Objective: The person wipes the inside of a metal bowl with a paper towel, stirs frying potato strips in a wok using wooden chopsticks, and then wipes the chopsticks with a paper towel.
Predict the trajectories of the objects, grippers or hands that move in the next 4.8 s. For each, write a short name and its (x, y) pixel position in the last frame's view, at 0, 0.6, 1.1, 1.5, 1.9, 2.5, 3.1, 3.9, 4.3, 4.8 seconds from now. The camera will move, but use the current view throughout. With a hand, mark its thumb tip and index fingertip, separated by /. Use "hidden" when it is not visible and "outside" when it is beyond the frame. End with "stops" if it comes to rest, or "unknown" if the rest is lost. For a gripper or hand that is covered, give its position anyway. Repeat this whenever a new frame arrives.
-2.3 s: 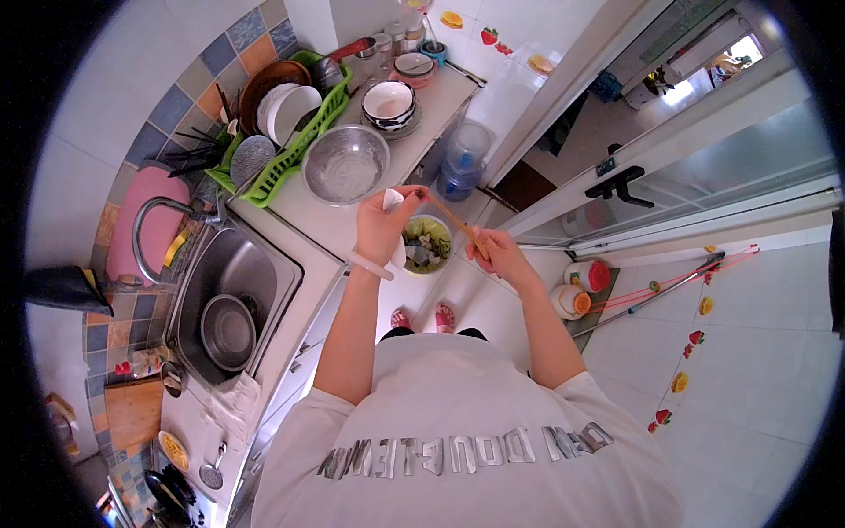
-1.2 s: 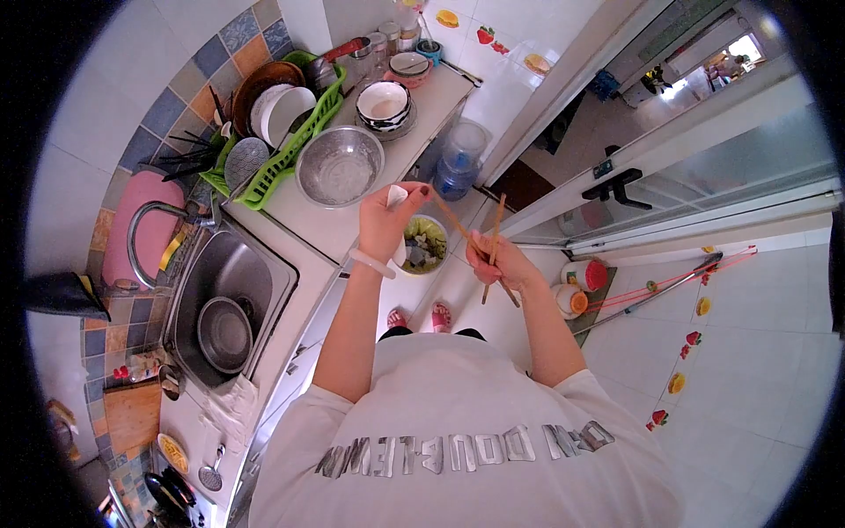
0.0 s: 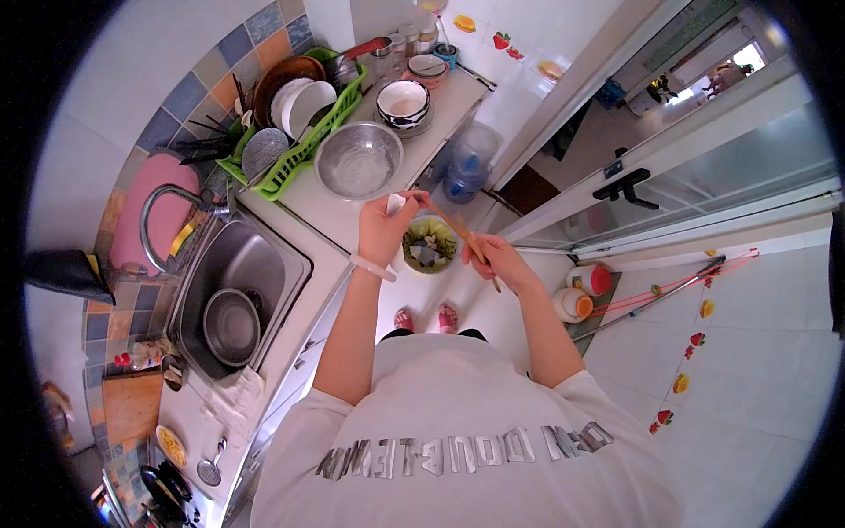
pair of wooden chopsticks: (467, 238) (459, 245) (467, 243) (480, 233) (488, 229) (495, 229) (494, 228) (493, 231) stops
white paper towel: (396, 207) (381, 214) (391, 215) (397, 214) (401, 212) (411, 210) (410, 204) (412, 208) (411, 211) (424, 225)
left hand: (415, 203)/(424, 199) (406, 205)/(412, 197) (415, 207)/(421, 199) (422, 201)/(428, 195) (425, 201)/(436, 198) (436, 201)/(444, 196) (429, 195)/(438, 193) (445, 197)/(441, 189) (439, 199)/(439, 197) (442, 197)/(449, 203)
right hand: (472, 232)/(470, 261) (462, 235)/(458, 260) (469, 235)/(465, 254) (476, 229)/(472, 238) (486, 228)/(484, 231) (494, 226)/(489, 241) (493, 222)/(489, 242) (492, 224)/(486, 246) (488, 229)/(484, 247) (492, 224)/(485, 254)

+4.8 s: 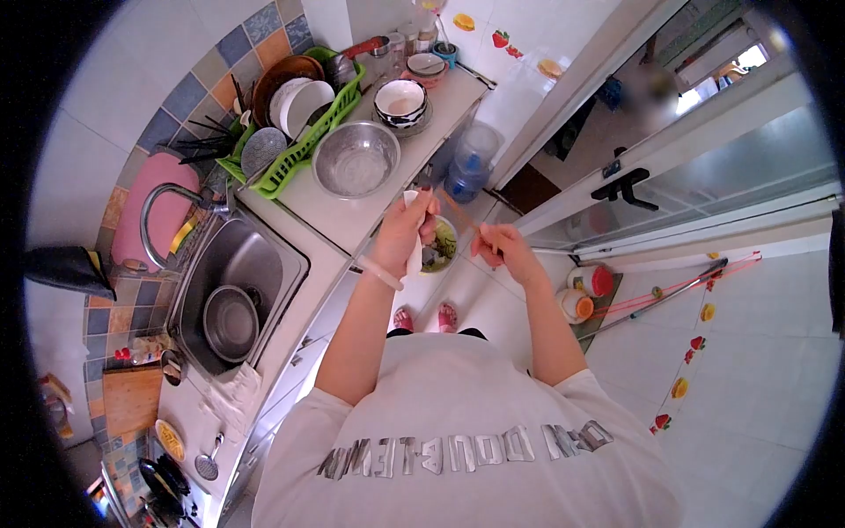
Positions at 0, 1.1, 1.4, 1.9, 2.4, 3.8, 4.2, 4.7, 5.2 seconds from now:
pair of wooden chopsticks: (479, 235) (485, 214) (487, 216) (487, 219) (487, 222) (500, 209) (502, 209) (498, 210) (448, 226)
white paper towel: (413, 224) (406, 214) (407, 215) (406, 216) (405, 222) (395, 216) (399, 216) (392, 214) (423, 235)
left hand: (431, 197)/(439, 203) (438, 197)/(436, 186) (429, 191)/(430, 186) (433, 195)/(436, 188) (430, 200)/(432, 190) (417, 194)/(423, 184) (420, 192)/(429, 180) (410, 189)/(420, 188) (417, 234)/(424, 214)
right hand: (483, 224)/(477, 254) (484, 205)/(481, 222) (485, 206)/(488, 223) (483, 209)/(480, 230) (482, 208)/(481, 229) (490, 206)/(499, 213) (491, 206)/(498, 212) (488, 206)/(495, 211) (435, 241)/(440, 237)

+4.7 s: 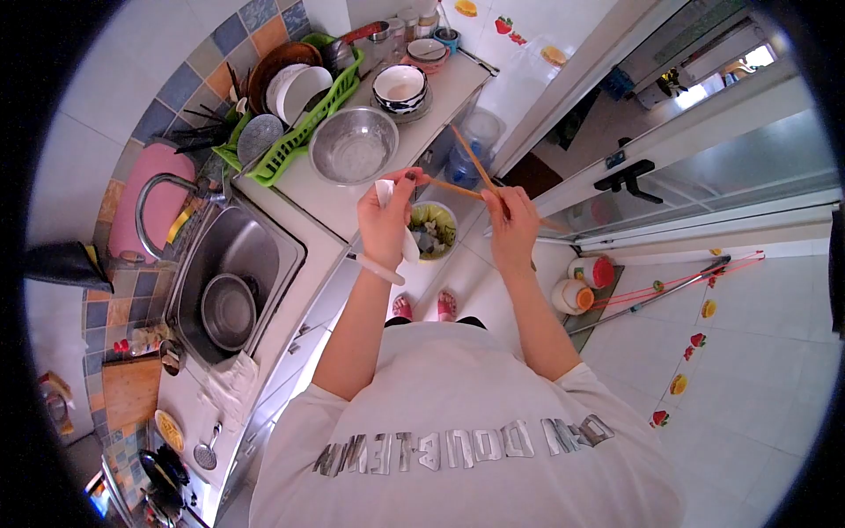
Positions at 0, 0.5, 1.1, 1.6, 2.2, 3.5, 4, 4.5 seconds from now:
pair of wooden chopsticks: (496, 198) (446, 214) (402, 261) (356, 338) (269, 502) (235, 505) outside (166, 496)
white paper towel: (387, 202) (420, 223) (367, 271) (322, 354) (300, 497) (270, 526) outside outside
left hand: (406, 176)/(416, 175) (413, 222)/(421, 202) (376, 308)/(359, 291) (301, 527)/outside (308, 499)/(298, 484) (276, 523)/(270, 522) outside outside
right hand: (487, 194)/(494, 200) (432, 229)/(437, 225) (389, 275)/(392, 272) (340, 357)/(341, 346) (266, 505)/(278, 508) (233, 505)/(235, 504) outside (162, 495)/(163, 493)

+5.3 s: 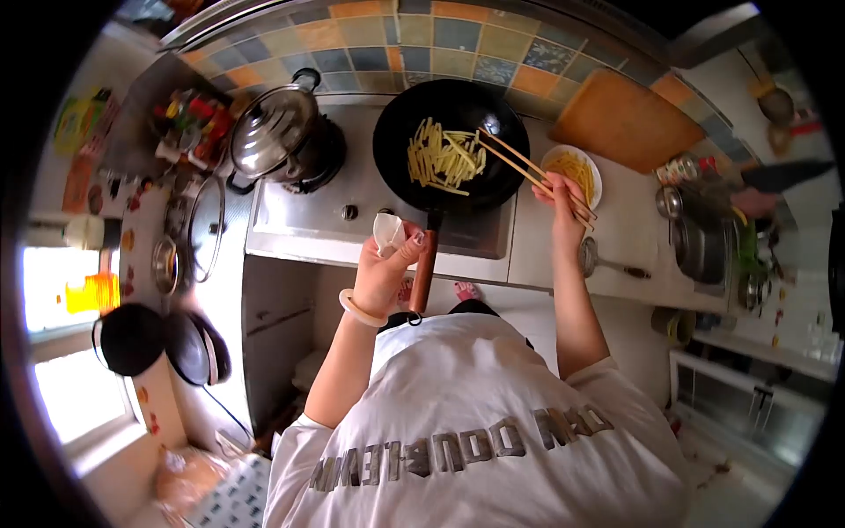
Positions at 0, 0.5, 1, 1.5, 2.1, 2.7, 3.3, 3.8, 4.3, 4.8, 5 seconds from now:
pair of wooden chopsticks: (539, 178) (491, 220) (562, 241) (636, 308) (661, 354) (666, 389) (681, 383) (713, 405) (731, 360) (735, 303) (739, 302)
white paper towel: (388, 234) (418, 222) (516, 259) (601, 311) (623, 359) (609, 351) (655, 363) (703, 398) (729, 346) (736, 297) (741, 295)
left hand: (419, 238)/(418, 232) (449, 240)/(447, 239) (522, 296)/(523, 292) (594, 340)/(595, 336) (619, 388)/(617, 381) (612, 378)/(607, 373) (661, 383)/(658, 377) (702, 412)/(703, 405) (731, 349)/(726, 356) (738, 299)/(733, 305) (741, 297)/(738, 303)
right hand: (563, 179)/(549, 178) (484, 256)/(489, 265) (521, 300)/(544, 284) (595, 346)/(610, 344) (618, 380)/(626, 382) (641, 396)/(643, 399) (668, 392)/(664, 393) (704, 412)/(704, 412) (726, 385)/(725, 385) (741, 347)/(738, 345) (734, 342)/(732, 340)

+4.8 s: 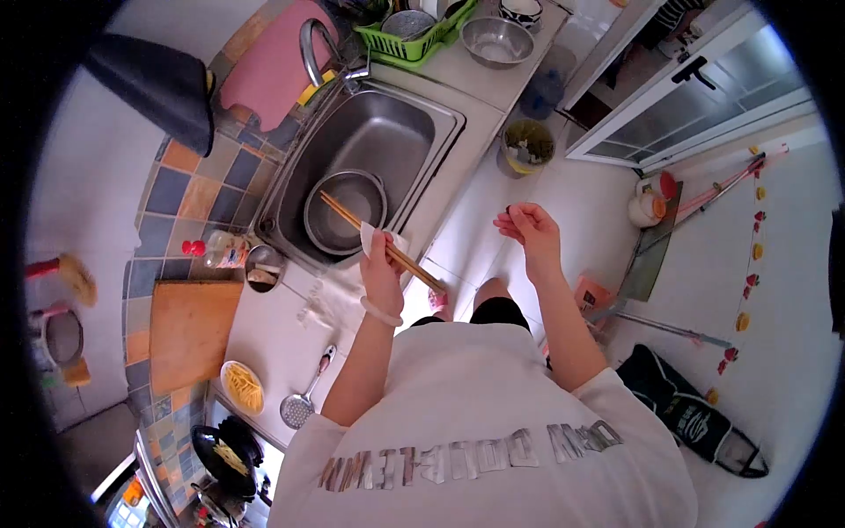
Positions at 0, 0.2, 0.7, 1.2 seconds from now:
pair of wooden chopsticks: (383, 243) (401, 203) (472, 116) (444, 150)
white paper towel: (370, 239) (386, 199) (459, 114) (426, 157)
left hand: (376, 232)/(388, 244) (394, 194)/(406, 204) (466, 108)/(477, 117) (430, 147)/(445, 147)
right hand: (515, 208)/(510, 208) (529, 167)/(526, 168) (563, 103)/(564, 105) (494, 137)/(468, 112)

